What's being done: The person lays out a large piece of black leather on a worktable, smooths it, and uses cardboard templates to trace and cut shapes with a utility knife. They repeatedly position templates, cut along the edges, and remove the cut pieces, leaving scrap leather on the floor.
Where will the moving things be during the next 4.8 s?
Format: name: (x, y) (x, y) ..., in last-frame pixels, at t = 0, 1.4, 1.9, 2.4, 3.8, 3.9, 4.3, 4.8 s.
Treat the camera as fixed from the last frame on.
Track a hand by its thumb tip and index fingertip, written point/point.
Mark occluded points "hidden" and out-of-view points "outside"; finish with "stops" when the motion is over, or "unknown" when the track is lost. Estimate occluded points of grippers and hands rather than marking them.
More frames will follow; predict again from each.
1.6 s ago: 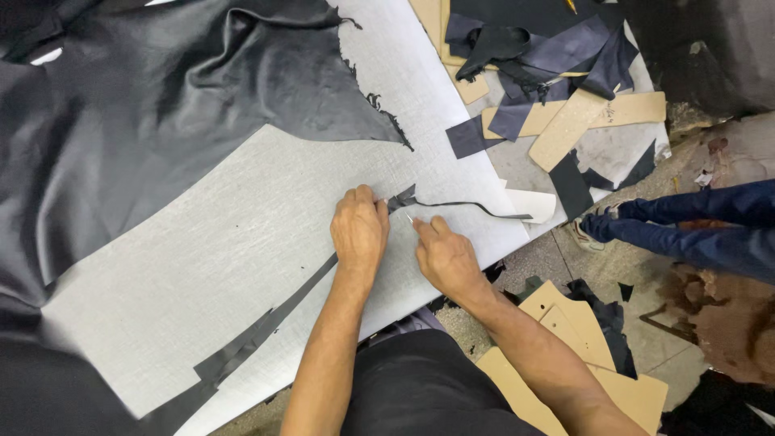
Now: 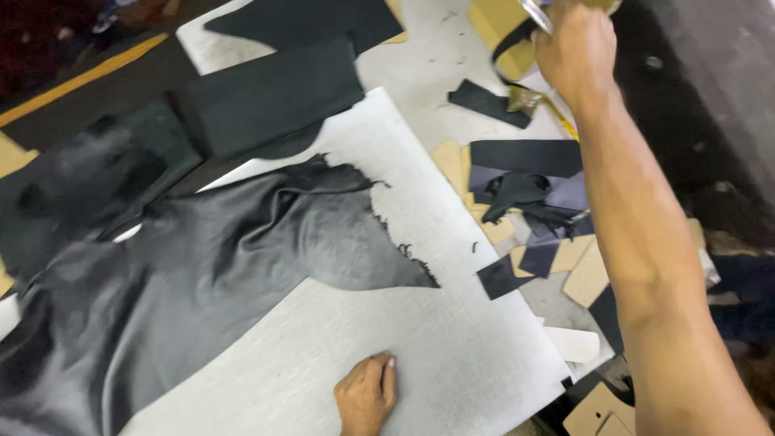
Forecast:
large black leather hide: (182, 291) (132, 339) (213, 353) (246, 427) (241, 426) (230, 430) stops
left hand: (387, 358)/(384, 359) outside unknown

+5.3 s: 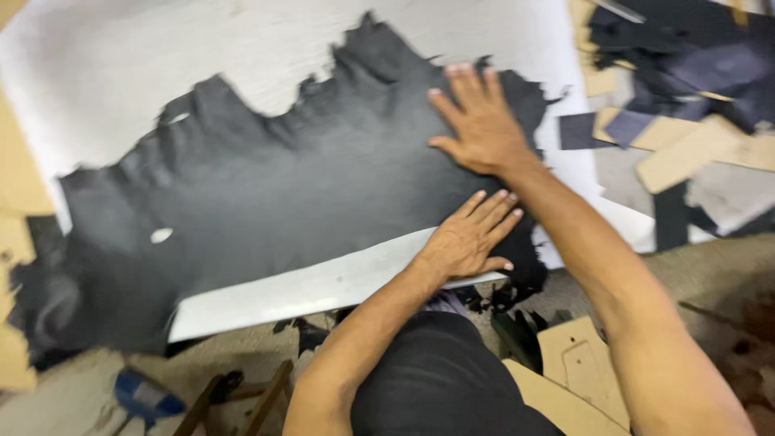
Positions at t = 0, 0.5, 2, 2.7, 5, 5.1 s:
left hand: (519, 265)/(522, 201) (262, 234)/(209, 182) (346, 277)/(349, 204) (398, 288)/(405, 252) (161, 183)/(130, 152) (109, 188)/(92, 156)
right hand: (413, 139)/(418, 76) (400, 157)/(427, 93) (225, 163)/(206, 108) (226, 287)/(197, 231) unknown

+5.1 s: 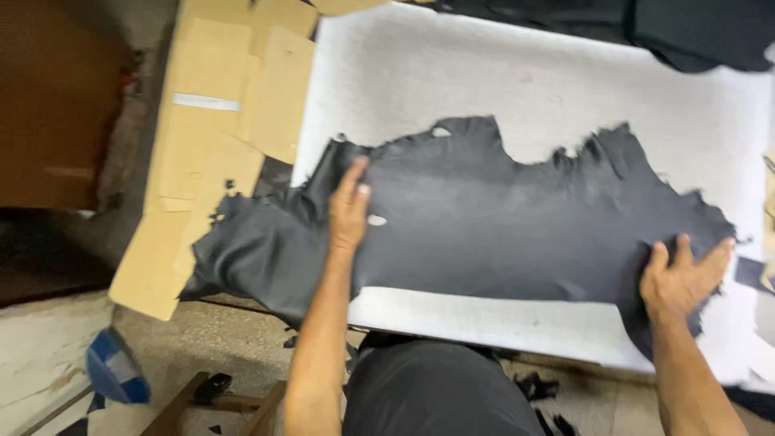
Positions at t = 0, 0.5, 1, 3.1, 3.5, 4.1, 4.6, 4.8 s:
large black leather hide: (478, 230) (473, 225) (487, 224) (487, 224) (487, 224) (487, 224) (446, 190) (451, 187)
tan cardboard yoke template: hidden hidden hidden hidden (369, 181) (590, 294) (543, 263) (548, 261)
left hand: (373, 170)/(370, 139) (335, 167)/(360, 142) (398, 196)/(393, 176) unknown
right hand: (656, 234)/(691, 224) (658, 233)/(692, 223) (662, 234)/(699, 222) (652, 254)/(690, 242) (661, 252)/(679, 237) (613, 317)/(613, 299) (654, 291)/(666, 269) (637, 279)/(647, 259)

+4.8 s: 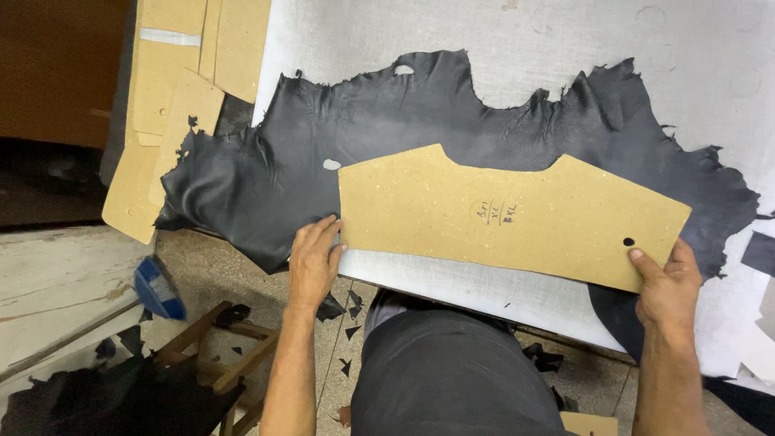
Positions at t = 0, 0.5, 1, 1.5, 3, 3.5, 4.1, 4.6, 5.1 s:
large black leather hide: (430, 136) (430, 136) (430, 136) (430, 136) (410, 139) (425, 148) (424, 153) (424, 142) (441, 136)
left hand: (341, 244)/(337, 221) (342, 241)/(340, 219) (341, 234)/(341, 216) (334, 236)/(337, 219) (490, 242)/(494, 204) (589, 273)/(614, 229) (597, 270)/(619, 231) (589, 261)/(614, 218) (636, 366)/(661, 322)
right hand: (633, 248)/(651, 227) (621, 254)/(639, 249) (607, 258)/(639, 265) (609, 261)/(664, 255) (661, 270)/(685, 278) (649, 273)/(681, 293) (651, 276)/(668, 290) (645, 308)/(682, 309) (687, 303)/(704, 295)

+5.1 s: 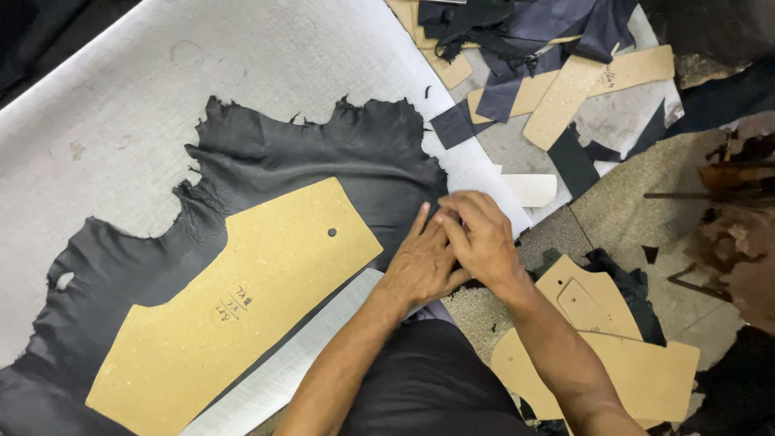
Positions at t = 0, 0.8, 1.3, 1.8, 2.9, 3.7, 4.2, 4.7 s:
tan cardboard yoke template: (230, 306) (230, 306) (230, 306) (251, 298) (234, 306) (240, 303) (252, 291) (252, 291)
left hand: (475, 271)/(463, 219) (401, 234)/(355, 193) (382, 252)/(365, 217) (362, 257)/(321, 224) (205, 400)/(193, 392) (204, 403)/(193, 394) (198, 410)/(191, 404) (209, 392)/(177, 406)
right hand: (441, 212)/(444, 195) (391, 112)/(401, 95) (404, 100)/(409, 85) (402, 97)/(406, 89) (418, 223)/(421, 206) (413, 226)/(417, 210) (405, 236)/(402, 220) (400, 244)/(399, 230)

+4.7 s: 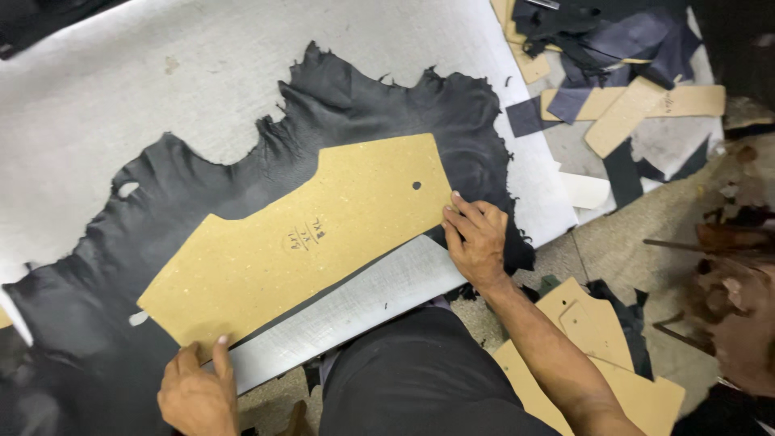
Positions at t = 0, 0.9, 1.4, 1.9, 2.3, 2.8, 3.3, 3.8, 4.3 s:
tan cardboard yoke template: (303, 239) (293, 247) (290, 250) (303, 238) (303, 238) (303, 238) (304, 238) stops
left hand: (224, 339)/(190, 348) (228, 340)/(161, 305) (227, 337)/(156, 306) (418, 223)/(376, 177) (439, 219)/(396, 171) (445, 211)/(403, 162) (208, 355)/(191, 343) (230, 352)/(223, 344) (252, 276)/(245, 267)
right hand: (445, 223)/(447, 210) (411, 302)/(416, 285) (431, 242)/(434, 228) (477, 210)/(500, 207) (491, 206)/(506, 209) (500, 201)/(523, 168) (448, 219)/(453, 205) (451, 209)/(454, 196) (499, 82)/(502, 60)

